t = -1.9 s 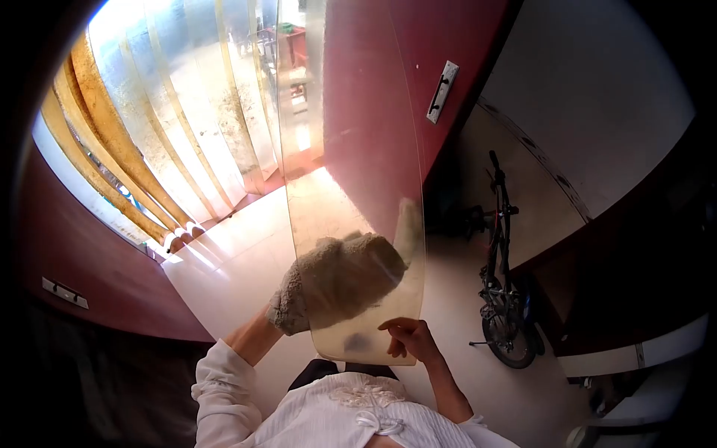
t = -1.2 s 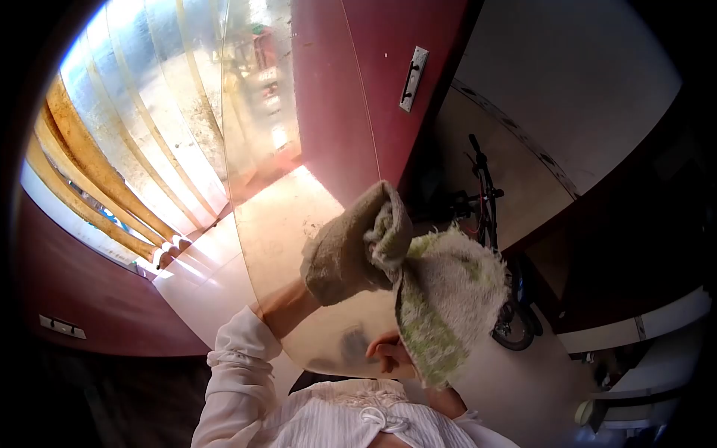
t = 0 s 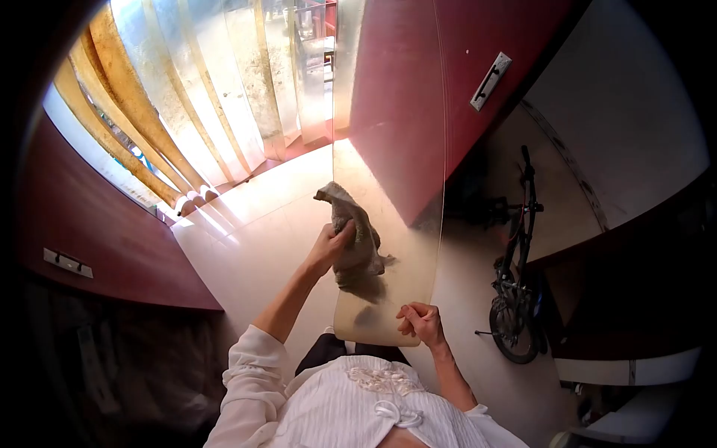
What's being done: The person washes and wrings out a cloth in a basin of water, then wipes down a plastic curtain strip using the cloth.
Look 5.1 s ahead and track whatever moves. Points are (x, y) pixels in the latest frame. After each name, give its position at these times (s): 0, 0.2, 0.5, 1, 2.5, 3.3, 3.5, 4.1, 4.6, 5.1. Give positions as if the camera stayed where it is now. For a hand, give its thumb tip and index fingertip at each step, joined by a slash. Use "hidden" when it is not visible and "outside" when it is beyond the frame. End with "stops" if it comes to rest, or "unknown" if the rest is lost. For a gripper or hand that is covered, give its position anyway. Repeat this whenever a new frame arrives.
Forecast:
grey-green cloth: (356, 241) (344, 285) (336, 293) (338, 112) (380, 314) (364, 402) (418, 387) (482, 272) (471, 210) (454, 327)
translucent plastic curtain strip: (389, 185) (370, 183) (382, 166) (380, 183) (402, 246) (446, 273) (436, 257) (490, 291) (436, 286) (436, 241)
left hand: (353, 222)/(361, 233) (339, 267)/(343, 276) (333, 285)/(338, 291) (334, 96)/(345, 107) (384, 330)/(388, 314) (376, 416)/(373, 383) (423, 420)/(419, 386) (490, 297)/(492, 279) (488, 229)/(487, 201) (448, 330)/(455, 312)
right hand: (404, 307)/(400, 319) (396, 303)/(391, 314) (393, 293)/(388, 303) (393, 307)/(387, 319) (420, 376)/(415, 384) (453, 351)/(445, 337) (447, 357)/(440, 342) (470, 365)/(462, 353) (457, 365)/(447, 353) (446, 359)/(437, 354)

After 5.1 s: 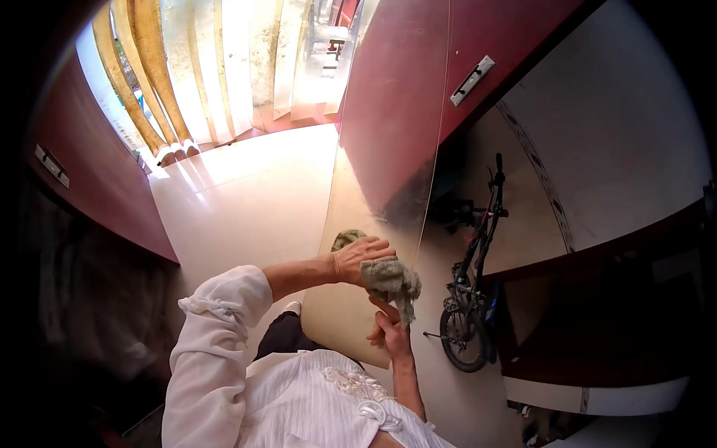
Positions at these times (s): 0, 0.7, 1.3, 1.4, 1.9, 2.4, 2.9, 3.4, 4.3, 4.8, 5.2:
grey-green cloth: (388, 277) (335, 231) (350, 258) (332, 281) (317, 282) (334, 303) (324, 217) (321, 331) (269, 331) (324, 310) (371, 323)
translucent plastic curtain strip: (383, 190) (419, 194) (396, 205) (379, 202) (387, 218) (396, 214) (378, 229) (359, 241) (341, 242) (332, 220) (360, 234)
left hand: (382, 280)/(390, 260) (321, 206)/(343, 212) (353, 256)/(354, 262) (340, 288)/(341, 292) (316, 261)/(328, 259) (340, 296)/(343, 295) (325, 202)/(344, 202) (325, 318)/(331, 313) (271, 303)/(275, 310) (324, 347)/(323, 312) (344, 341)/(358, 332)
right hand: (377, 315)/(368, 309) (419, 327)/(410, 316) (392, 310)/(383, 302) (389, 307)/(380, 301) (390, 320)/(378, 317) (396, 310)/(385, 307) (387, 329)/(375, 329) (373, 344)/(366, 343) (351, 322)/(342, 312) (327, 330)/(327, 306) (352, 347)/(349, 335)

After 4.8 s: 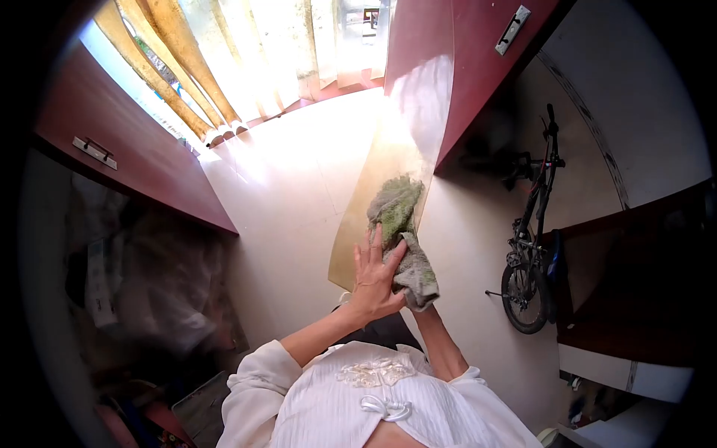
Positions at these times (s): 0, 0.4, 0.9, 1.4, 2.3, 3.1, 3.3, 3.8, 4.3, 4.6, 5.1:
grey-green cloth: (403, 235) (446, 257) (436, 187) (350, 265) (444, 164) (375, 243) (372, 260) (350, 276) (322, 282) (341, 287) (381, 275)
translucent plastic curtain strip: (403, 151) (431, 166) (410, 160) (446, 197) (421, 212) (397, 187) (400, 186) (384, 168) (393, 190) (384, 186) (346, 158)
left hand: (403, 276)/(402, 237) (420, 277)/(434, 268) (429, 209)/(433, 196) (347, 258)/(362, 258) (447, 183)/(460, 180) (348, 229)/(381, 229) (341, 252)/(374, 245) (345, 274)/(351, 269) (323, 270)/(328, 267) (351, 284)/(356, 277) (396, 301)/(397, 286)
right hand: (403, 263)/(402, 239) (428, 282)/(424, 271) (425, 301)/(435, 269) (452, 313)/(444, 304) (418, 316)/(412, 328) (410, 282)/(399, 294) (423, 262)/(411, 277) (373, 256)/(367, 268) (405, 270)/(401, 282) (405, 268)/(429, 251) (376, 231)/(359, 216)

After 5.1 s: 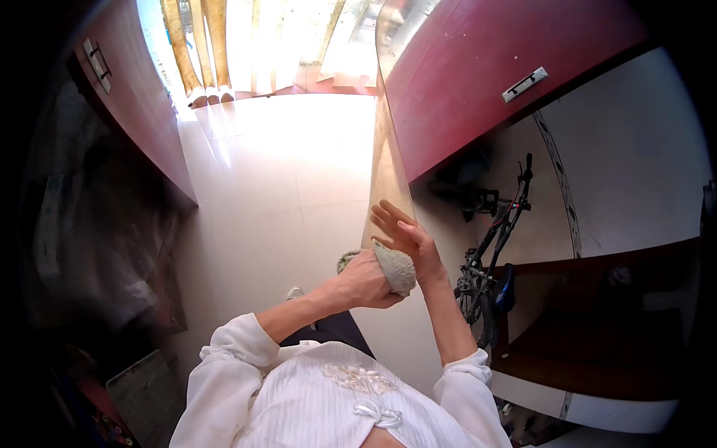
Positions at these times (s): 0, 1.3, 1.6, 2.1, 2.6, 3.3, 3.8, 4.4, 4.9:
grey-green cloth: (391, 268) (432, 256) (424, 186) (400, 265) (417, 257) (365, 218) (336, 265) (329, 239) (448, 211)
translucent plastic curtain strip: (388, 151) (452, 164) (459, 173) (440, 158) (427, 149) (414, 126) (353, 141) (433, 187) (438, 178)
left hand: (403, 295)/(405, 280) (442, 287)/(452, 259) (447, 205)/(441, 203) (400, 230)/(421, 233) (444, 277)/(426, 248) (407, 253)/(373, 214) (338, 245)/(343, 244) (345, 255)/(347, 255) (452, 217)/(463, 205)
right hand: (402, 225)/(379, 209) (474, 240)/(462, 218) (466, 241)/(453, 217) (464, 227)/(461, 203) (448, 216)/(439, 199) (401, 187)/(379, 188) (411, 211)/(409, 201) (410, 270)/(406, 259) (422, 316)/(417, 301)

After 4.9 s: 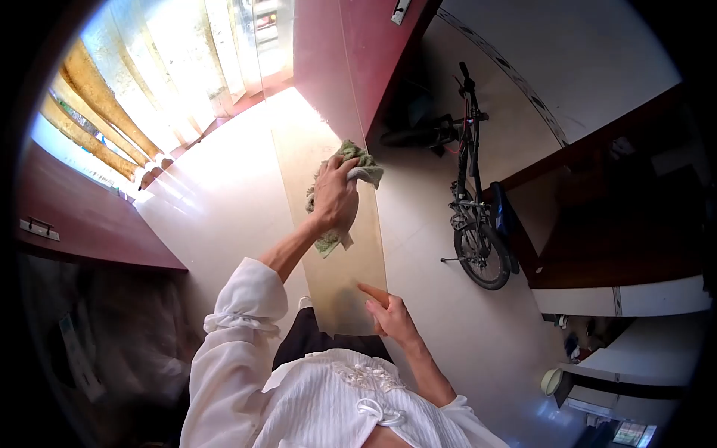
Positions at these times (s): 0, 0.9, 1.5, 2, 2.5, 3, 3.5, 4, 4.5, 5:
grey-green cloth: (350, 179) (414, 199) (435, 306) (416, 260) (305, 234) (385, 276) (322, 272) (345, 275) (349, 286) (334, 271)
translucent plastic curtain strip: (319, 151) (389, 219) (369, 171) (383, 176) (363, 196) (347, 174) (339, 166) (317, 179) (345, 180) (306, 182)
left hand: (356, 183)/(363, 163) (394, 201)/(397, 190) (417, 305)/(450, 277) (412, 278)/(411, 258) (308, 222)/(308, 216) (388, 302)/(400, 277) (306, 250)/(325, 243) (315, 251)/(345, 247) (342, 274)/(351, 266) (352, 265)/(353, 258)
right hand: (369, 304)/(361, 288) (428, 290)/(423, 281) (428, 302)/(424, 282) (429, 290)/(422, 276) (424, 274)/(408, 269) (413, 251)/(391, 240) (406, 241)/(387, 239) (375, 249)/(388, 269) (401, 252)/(411, 271) (339, 310)/(351, 248)

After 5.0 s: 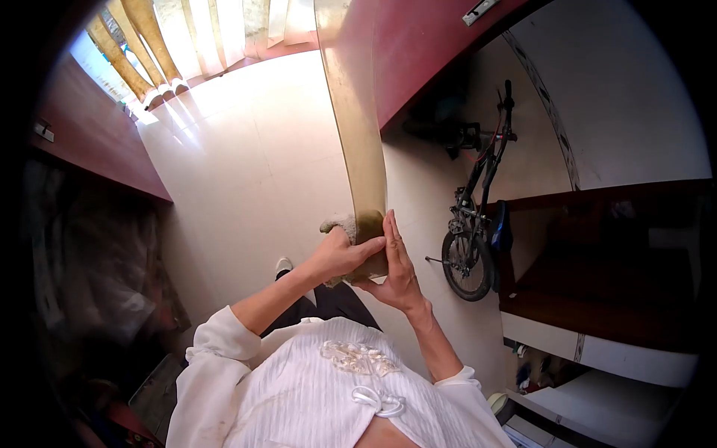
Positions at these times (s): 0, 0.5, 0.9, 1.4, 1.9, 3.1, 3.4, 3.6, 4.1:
grey-green cloth: (361, 241) (395, 243) (467, 232) (470, 197) (432, 262) (432, 277) (420, 244) (419, 255) (387, 257)
translucent plastic curtain strip: (360, 140) (407, 117) (429, 135) (434, 139) (431, 157) (493, 151) (493, 156) (486, 155) (484, 148)
left hand: (385, 240)/(383, 233) (421, 272)/(432, 240) (460, 257)/(479, 231) (456, 211)/(479, 191) (409, 280)/(437, 265) (420, 277)/(423, 268) (410, 219)/(437, 221) (439, 237)/(450, 229) (405, 229)/(408, 236)
right hand: (353, 283)/(389, 222) (466, 223)/(434, 184) (474, 250)/(457, 222) (474, 257)/(461, 234) (459, 262)/(450, 247) (542, 219)/(542, 224) (542, 214)/(542, 216) (537, 208)/(537, 216) (546, 208)/(531, 227)

